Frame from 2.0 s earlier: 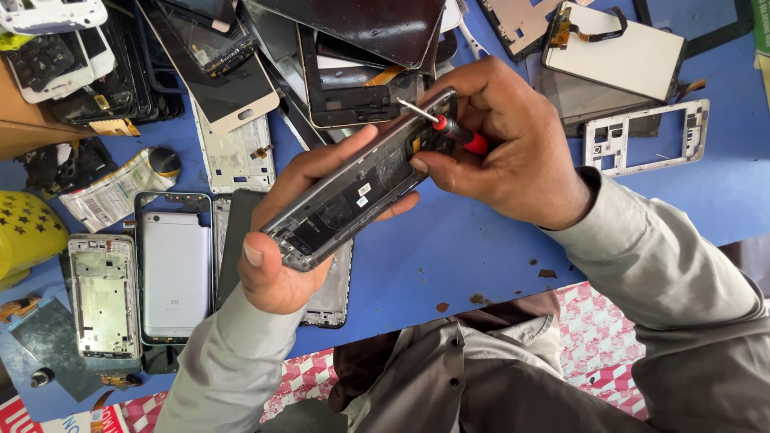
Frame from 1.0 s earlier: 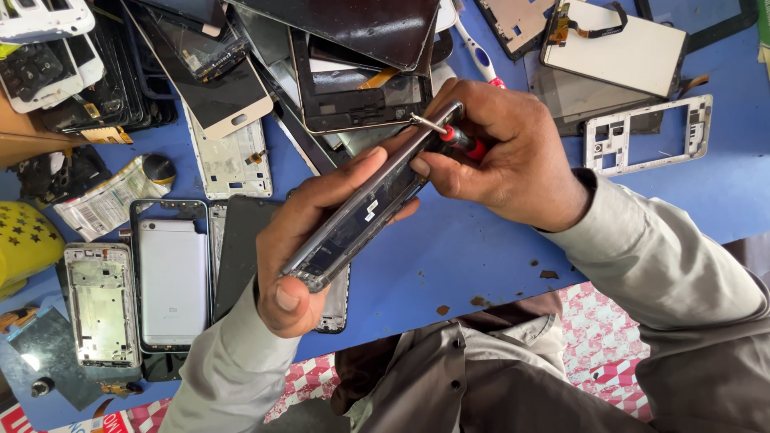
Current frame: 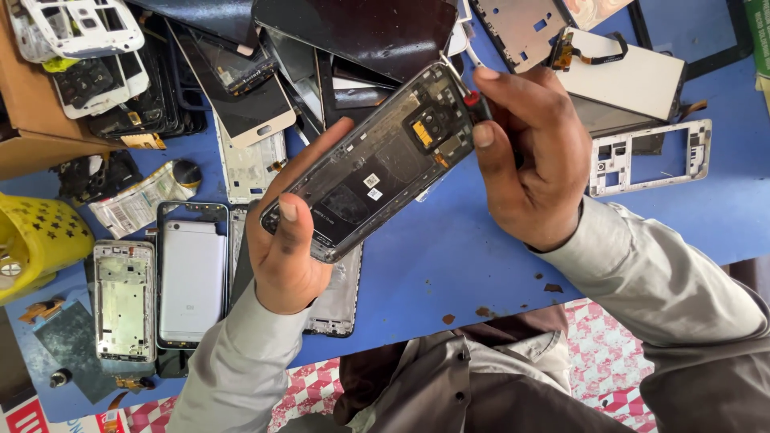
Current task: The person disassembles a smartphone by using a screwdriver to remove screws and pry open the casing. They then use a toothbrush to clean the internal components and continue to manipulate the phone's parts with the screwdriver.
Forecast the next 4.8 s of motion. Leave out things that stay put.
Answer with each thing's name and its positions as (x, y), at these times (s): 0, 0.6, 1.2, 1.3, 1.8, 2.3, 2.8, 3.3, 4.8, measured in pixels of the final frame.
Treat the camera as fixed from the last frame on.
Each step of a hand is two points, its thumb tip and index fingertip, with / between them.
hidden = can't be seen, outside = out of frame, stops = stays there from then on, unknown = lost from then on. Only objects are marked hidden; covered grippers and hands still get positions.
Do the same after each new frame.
black smartphone with back removed: (372, 167) (365, 164) (372, 172) (375, 174) (368, 182) (383, 183) (372, 182) (367, 173) (381, 159)
red and black screwdriver: (476, 102) (520, 106) (523, 98) (531, 102) (596, 85) (554, 72) (544, 69) (571, 97) (447, 215)
left hand: (284, 203)/(341, 132) (275, 193)/(325, 152) (283, 200)/(335, 162) (286, 206)/(337, 166) (267, 211)/(323, 178) (281, 206)/(339, 174) (258, 209)/(327, 171) (249, 205)/(320, 162) (313, 198)/(341, 166)
right hand: (483, 118)/(494, 77) (537, 102)/(525, 95) (522, 94)/(504, 74) (524, 100)/(516, 65) (578, 50)/(574, 14) (541, 73)/(560, 13) (539, 57)/(525, 39) (556, 91)/(550, 62) (415, 189)/(415, 189)

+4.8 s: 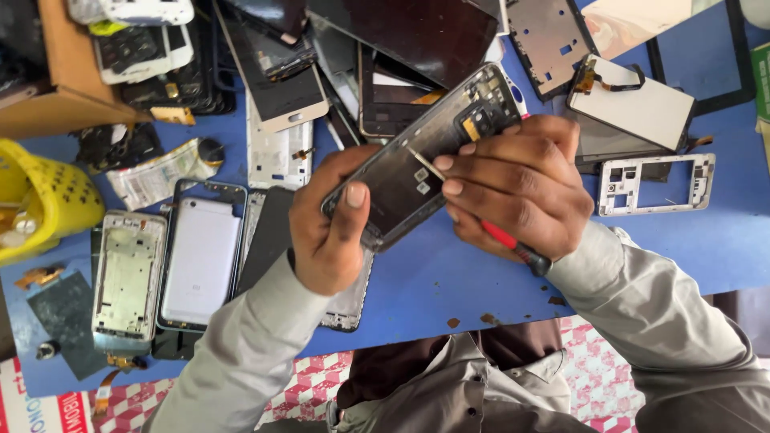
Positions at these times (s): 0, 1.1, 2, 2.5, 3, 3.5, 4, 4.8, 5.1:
black smartphone with back removed: (421, 159) (429, 161) (437, 156) (432, 159) (438, 167) (433, 168) (427, 166) (421, 168) (420, 169)
red and black screwdriver: (480, 216) (483, 211) (482, 207) (476, 211) (484, 220) (495, 220) (513, 206) (523, 197) (515, 201)
left hand: (356, 187)/(379, 162) (381, 197)/(404, 143) (396, 209)/(401, 156) (388, 202)/(401, 150) (391, 207)/(408, 158) (381, 200)/(408, 156) (376, 189)/(396, 154) (371, 189)/(389, 158) (370, 188)/(391, 158)
right hand: (449, 190)/(455, 188) (463, 185)/(460, 181) (460, 179)/(463, 177) (451, 184)/(459, 178) (456, 192)/(460, 191) (478, 193)/(478, 189) (498, 179)/(507, 178) (504, 161)/(505, 163) (502, 167)/(507, 171)

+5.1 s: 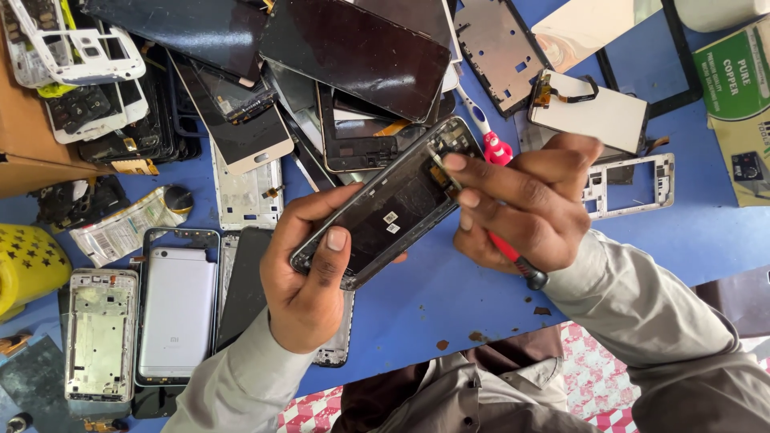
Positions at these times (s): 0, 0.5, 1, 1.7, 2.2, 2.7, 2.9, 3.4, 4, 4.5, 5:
black smartphone with back removed: (387, 204) (386, 206) (385, 207) (388, 211) (386, 207) (394, 196) (394, 194) (413, 197) (408, 201) (416, 211) (428, 213)
red and black screwdriver: (485, 225) (487, 221) (484, 224) (476, 238) (483, 227) (453, 248) (459, 248) (433, 287) (434, 286) (439, 289) (445, 280)
left hand: (339, 231)/(357, 195) (339, 234)/(355, 196) (339, 237)/(356, 196) (343, 236)/(356, 198) (346, 241)/(354, 200) (275, 300)/(358, 175) (278, 298)/(359, 182) (307, 253)/(381, 187) (307, 256)/(377, 180) (320, 264)/(386, 190) (334, 261)/(398, 193)
right hand: (468, 190)/(472, 198) (475, 192)/(475, 196) (476, 193)/(471, 201) (459, 206)/(466, 215) (471, 197)/(466, 198) (436, 223)/(437, 228) (439, 227)/(437, 226) (404, 277)/(408, 276) (408, 272)/(409, 275) (413, 274)/(420, 277) (414, 278)/(426, 268)

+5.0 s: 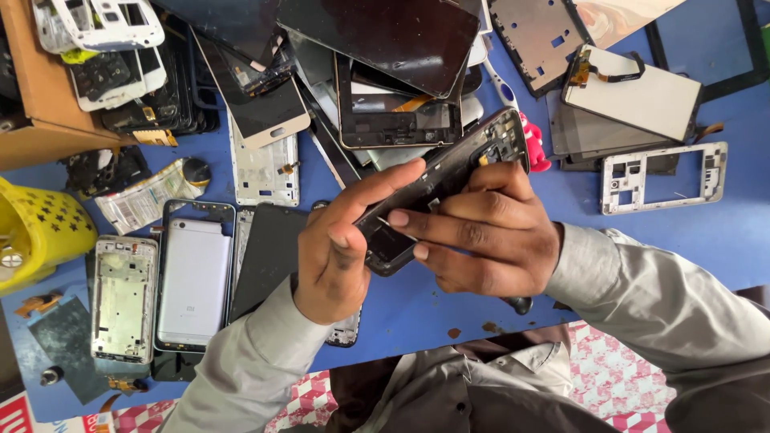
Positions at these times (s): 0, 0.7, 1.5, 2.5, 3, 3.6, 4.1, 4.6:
black smartphone with back removed: (439, 192) (436, 197) (452, 209) (467, 189) (463, 194) (459, 194) (440, 176) (434, 172)
red and black screwdriver: (454, 265) (462, 259) (551, 151) (561, 125) (574, 132) (563, 147) (464, 289) (454, 241)
left hand: (334, 236)/(410, 171) (334, 225)/(413, 167) (352, 221)/(402, 172) (434, 226)/(379, 135) (439, 233)/(384, 156) (439, 256)/(383, 161) (429, 222)/(367, 155) (424, 218)/(365, 157)
right hand: (422, 260)/(434, 250) (423, 292)/(428, 246) (498, 141)/(500, 139) (490, 140)/(509, 121) (521, 123)/(517, 126) (519, 135)/(510, 135) (473, 342)/(424, 250) (430, 229)/(429, 215)

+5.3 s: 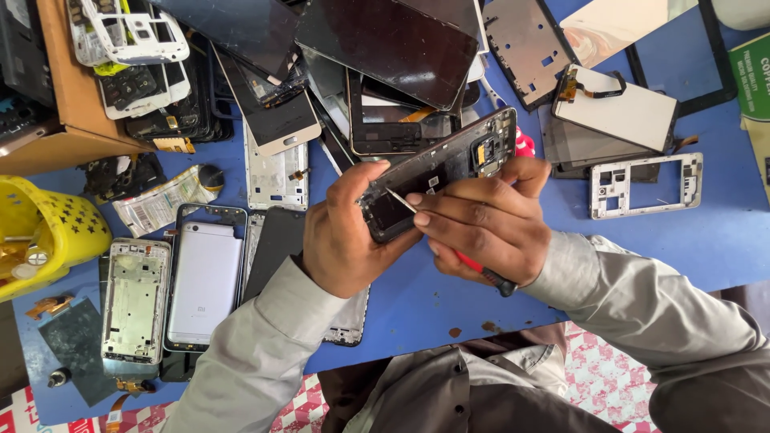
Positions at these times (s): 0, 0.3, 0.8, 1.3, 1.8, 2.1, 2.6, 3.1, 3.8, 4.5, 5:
black smartphone with back removed: (436, 176) (433, 175) (429, 171) (430, 168) (421, 169) (419, 165) (421, 169) (421, 169) (419, 166) (430, 139) (434, 142)
red and black screwdriver: (451, 244) (444, 245) (446, 240) (444, 243) (437, 239) (440, 239) (435, 243) (435, 248) (458, 231) stops
left hand: (427, 224)/(374, 167) (423, 221)/(371, 164) (422, 221)/(366, 161) (421, 218)/(368, 161) (415, 217)/(363, 160) (411, 212)/(360, 160) (421, 220)/(365, 166) (416, 217)/(357, 164) (416, 216)/(354, 170) (388, 208)/(357, 170) (386, 201)/(381, 148)
right hand: (433, 228)/(428, 219) (426, 228)/(420, 220) (425, 224)/(421, 210) (419, 234)/(418, 215) (415, 222)/(414, 209) (423, 230)/(418, 210) (419, 225)/(415, 215) (423, 227)/(413, 217) (444, 216)/(432, 205) (438, 218)/(436, 200) (441, 213)/(429, 207)

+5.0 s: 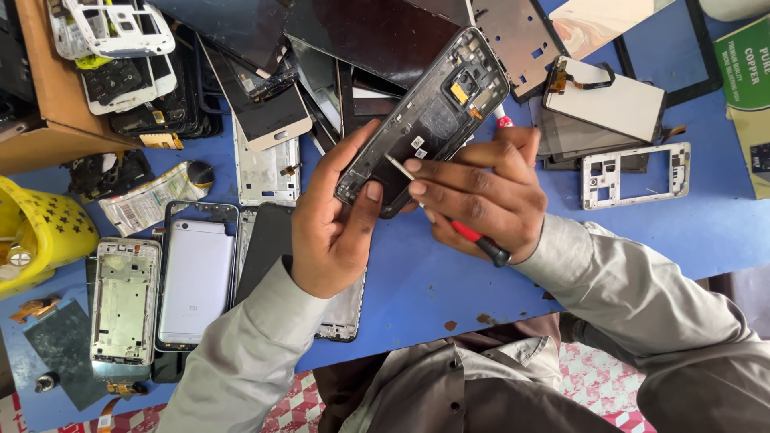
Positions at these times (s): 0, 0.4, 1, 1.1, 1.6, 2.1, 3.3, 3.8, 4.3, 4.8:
red and black screwdriver: (446, 213) (455, 204) (445, 221) (434, 230) (436, 234) (448, 211) (438, 222) (436, 226) (440, 217) (449, 205)
right hand: (431, 197)/(419, 189) (436, 185)/(427, 175) (428, 200)/(418, 195) (422, 208)/(410, 204) (420, 215)/(408, 209) (428, 187)/(417, 184) (417, 204)/(413, 199) (420, 200)/(411, 201) (423, 199)/(410, 193) (440, 181)/(423, 179)

